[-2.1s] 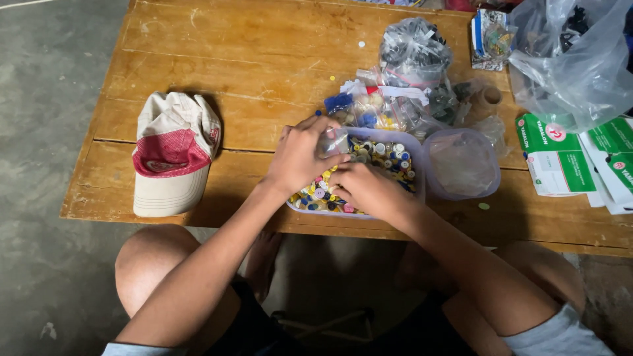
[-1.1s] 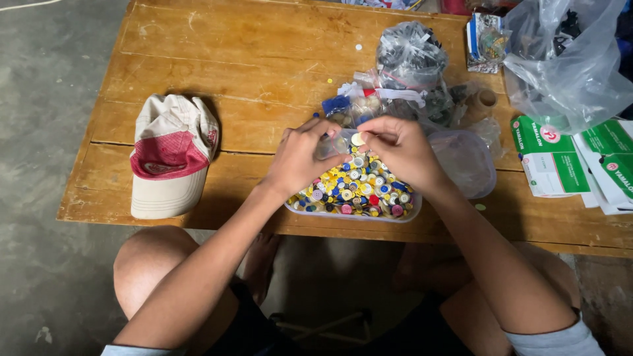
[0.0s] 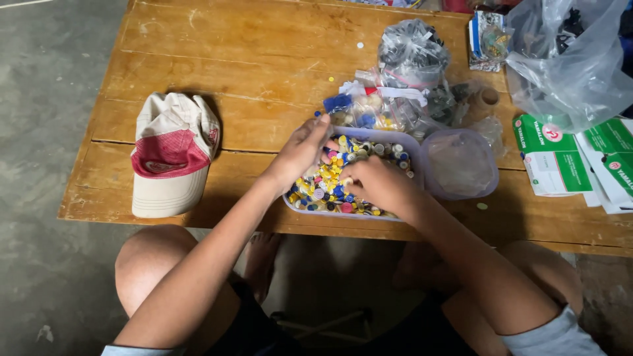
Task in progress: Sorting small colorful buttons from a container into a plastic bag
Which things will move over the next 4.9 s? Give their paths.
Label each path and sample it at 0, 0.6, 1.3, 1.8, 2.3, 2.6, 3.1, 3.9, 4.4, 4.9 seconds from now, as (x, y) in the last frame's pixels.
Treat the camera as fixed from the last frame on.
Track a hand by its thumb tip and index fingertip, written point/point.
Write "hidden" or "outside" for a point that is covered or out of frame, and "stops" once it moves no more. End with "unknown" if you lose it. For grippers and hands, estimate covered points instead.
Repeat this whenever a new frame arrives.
small clear plastic zip bag: (318, 158) (338, 140) (325, 133) (325, 126) (328, 130) (323, 131) (335, 143) (341, 148) (342, 146) (332, 127)
left hand: (328, 113)/(332, 129) (357, 140)/(354, 131) (340, 142)/(340, 134) (335, 127)/(341, 138) (348, 140)/(331, 140) (343, 132)/(334, 140) (349, 154)/(334, 144) (349, 162)/(341, 144) (349, 155)/(341, 142) (345, 130)/(342, 131)
right hand: (349, 186)/(344, 182) (358, 130)/(355, 128) (368, 184)/(374, 180) (379, 159)/(378, 156) (362, 178)/(361, 172) (372, 166)/(373, 167) (360, 167)/(363, 165) (366, 145)/(361, 135) (363, 144)/(346, 132) (378, 162)/(376, 157)

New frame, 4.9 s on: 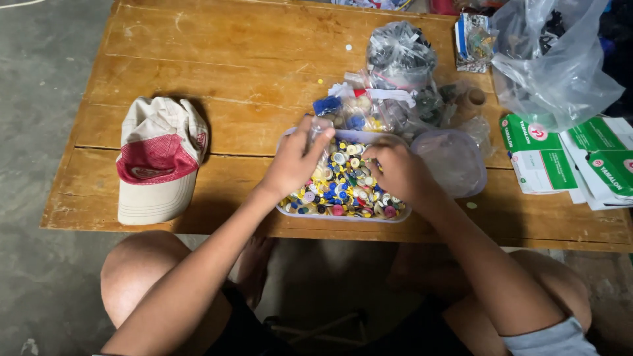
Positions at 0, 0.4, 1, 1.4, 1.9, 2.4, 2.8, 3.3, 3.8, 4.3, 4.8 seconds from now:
small clear plastic zip bag: (319, 130) (307, 126) (316, 136) (330, 148) (330, 150) (305, 117) (297, 117) (298, 117) (309, 121) (313, 117) (311, 113)
cream button: hidden hidden hidden (352, 137) (341, 146) hidden hidden hidden hidden hidden hidden
left hand: (333, 132)/(330, 133) (327, 123)/(302, 125) (334, 137)/(326, 142) (343, 158)/(336, 136) (343, 164)/(335, 139) (308, 108)/(313, 116) (315, 114)/(312, 131) (315, 113)/(302, 111) (323, 127)/(305, 119) (323, 128)/(308, 122) (327, 123)/(317, 118)
right hand: (368, 163)/(365, 158) (351, 160)/(350, 160) (356, 154)/(356, 156) (355, 139)/(352, 136) (346, 146)/(335, 132) (358, 133)/(349, 129) (327, 178)/(324, 167) (329, 167)/(326, 160) (314, 162)/(315, 159) (313, 162)/(318, 159) (351, 132)/(347, 128)

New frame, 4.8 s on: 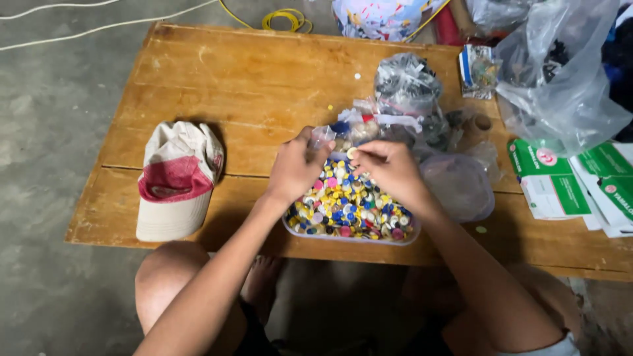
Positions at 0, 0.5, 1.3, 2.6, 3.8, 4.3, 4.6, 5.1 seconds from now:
small clear plastic zip bag: (320, 138) (341, 162) (305, 136) (304, 139) (341, 154) stops
cream button: hidden hidden hidden hidden (366, 146) (353, 152) stops
left hand: (335, 148)/(326, 143) (359, 171)/(350, 159) (317, 112)/(328, 120) (288, 110)/(313, 121) (358, 164)/(354, 131) (355, 173)/(352, 139) (352, 176)/(353, 144) (353, 172)/(357, 138)
right hand: (359, 156)/(355, 152) (353, 153)/(352, 145) (349, 192)/(352, 176) (310, 197)/(307, 197) (369, 150)/(365, 137) (359, 155)/(353, 147) stops

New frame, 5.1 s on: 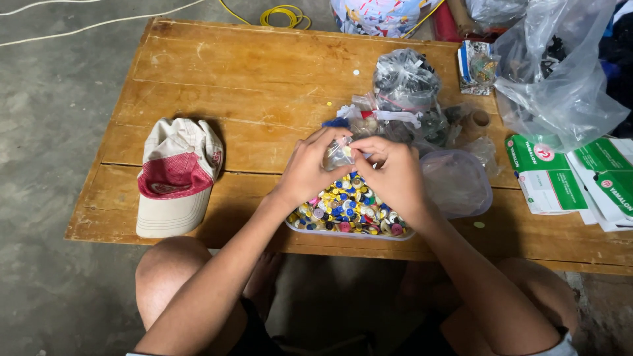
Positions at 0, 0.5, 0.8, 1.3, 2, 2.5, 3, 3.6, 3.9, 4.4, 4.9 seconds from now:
small clear plastic zip bag: (338, 153) (334, 152) (336, 151) (349, 142) (332, 163) (335, 164) (331, 158) (333, 159) (334, 160) (332, 155) (337, 153)
handful of colorful buttons: hidden hidden hidden hidden hidden (348, 182) (351, 177) (350, 172) (353, 169) hidden hidden
cream button: hidden hidden hidden hidden hidden hidden hidden hidden hidden (344, 164) (351, 146)
left hand: (351, 168)/(354, 134) (357, 164)/(354, 131) (359, 164)/(353, 133) (365, 168)/(355, 153) (337, 189)/(328, 189) (337, 181)/(339, 182) (339, 170)/(340, 175) (342, 174)/(344, 171) (336, 173)/(341, 164) (341, 168)/(344, 162) (354, 170)/(343, 148)
right hand: (354, 152)/(347, 145) (353, 153)/(342, 137) (350, 155)/(350, 138) (368, 136)/(372, 127) (345, 201)/(360, 174) (337, 193)/(348, 170) (346, 189)/(353, 169) (346, 181)/(345, 165) (352, 178)/(347, 165) (352, 171)/(345, 165) (354, 152)/(352, 148)

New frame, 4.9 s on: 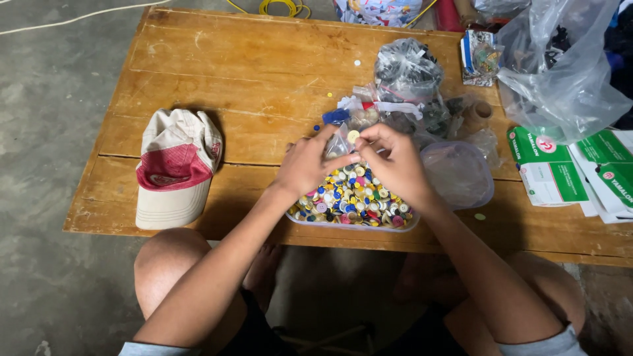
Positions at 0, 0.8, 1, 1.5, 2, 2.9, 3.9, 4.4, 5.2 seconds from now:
small clear plastic zip bag: (339, 143) (324, 125) (321, 126) (331, 140) (340, 150) (338, 141) (345, 152) (340, 147) (330, 134)
left hand: (357, 160)/(345, 138) (346, 125)/(333, 141) (341, 122)/(333, 131) (349, 150)/(336, 142) (349, 166)/(338, 149) (352, 147)/(338, 135) (351, 169)/(344, 148) (351, 158)/(346, 136) (341, 138)/(340, 144)
right hand: (356, 142)/(354, 139) (358, 167)/(352, 158) (355, 178)/(351, 169) (351, 166)/(349, 165) (362, 141)/(363, 135) (361, 181)/(359, 178) (364, 149)/(363, 136) (372, 137)/(367, 134) (374, 192)/(371, 184)

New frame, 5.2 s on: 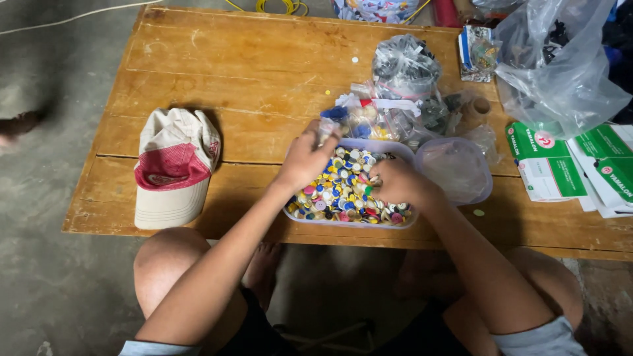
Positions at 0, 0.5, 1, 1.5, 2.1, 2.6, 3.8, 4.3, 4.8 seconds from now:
small clear plastic zip bag: (327, 132) (338, 159) (341, 156) (323, 128) (300, 115) (309, 138) (298, 169) (297, 159) (333, 145)
cream button: hidden hidden hidden hidden hidden hidden (368, 153) (385, 144) hidden
left hand: (339, 136)/(338, 142) (350, 175)/(342, 160) (357, 168)/(351, 156) (332, 130)/(339, 135) (328, 112)/(307, 112) (322, 156)/(309, 132) (287, 179)/(290, 174) (305, 170)/(310, 161) (361, 152)/(357, 135)
right hand: (373, 189)/(369, 181) (373, 168)/(365, 156) (373, 143)/(367, 138) (369, 154)/(366, 149) (306, 189)/(304, 170) (313, 178)/(320, 178) (368, 158)/(361, 150) (387, 143)/(380, 139) (367, 142)/(348, 147)

